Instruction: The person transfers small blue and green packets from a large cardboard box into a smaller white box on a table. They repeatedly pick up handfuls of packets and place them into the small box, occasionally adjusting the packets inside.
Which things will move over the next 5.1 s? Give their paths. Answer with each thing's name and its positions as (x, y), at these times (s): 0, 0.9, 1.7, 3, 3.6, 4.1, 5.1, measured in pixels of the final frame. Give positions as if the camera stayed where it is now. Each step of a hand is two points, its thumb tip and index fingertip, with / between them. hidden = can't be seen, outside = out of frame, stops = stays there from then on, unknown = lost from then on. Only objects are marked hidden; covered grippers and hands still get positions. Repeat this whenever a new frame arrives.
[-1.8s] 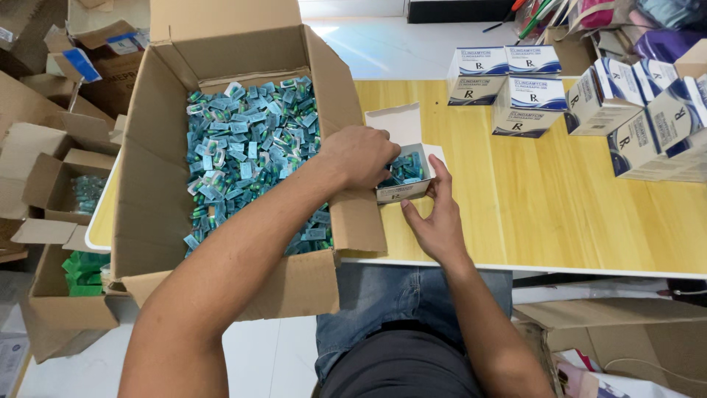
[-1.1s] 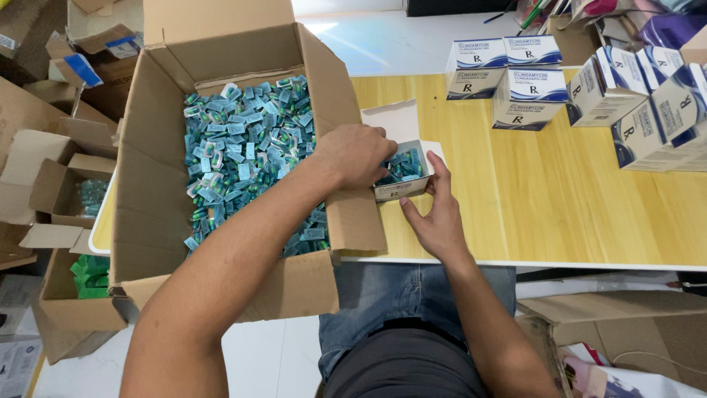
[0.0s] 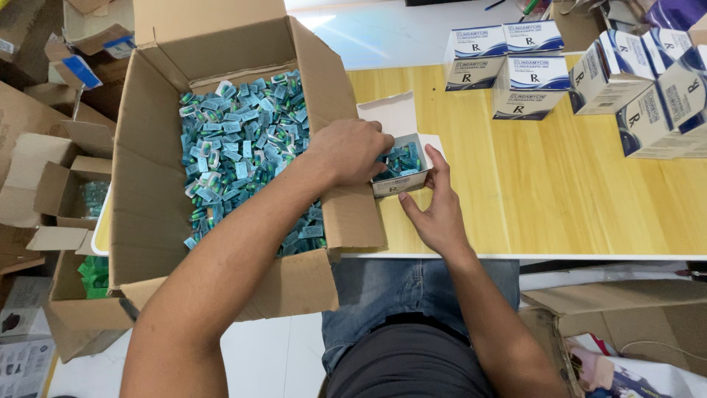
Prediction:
handful of blue and green packets: hidden hidden hidden (315, 117) (292, 81) (301, 46) (408, 162)
left hand: (380, 171)/(380, 155) (373, 180)/(396, 149) (402, 150)/(377, 142) (301, 145)/(304, 135) (290, 119)/(286, 108) (302, 50)/(301, 30) (401, 171)/(414, 157)

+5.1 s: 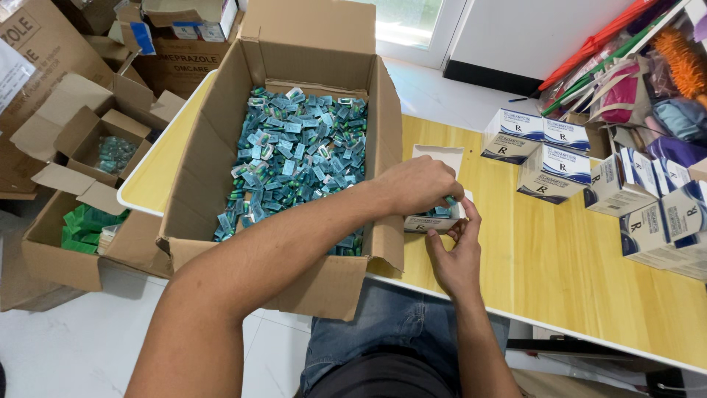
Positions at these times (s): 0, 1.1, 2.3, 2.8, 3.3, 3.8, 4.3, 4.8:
left hand: (440, 208)/(454, 199) (434, 185)/(444, 183) (441, 191)/(446, 175) (437, 200)/(437, 184) (436, 211)/(434, 192) (432, 214)/(431, 196) stops

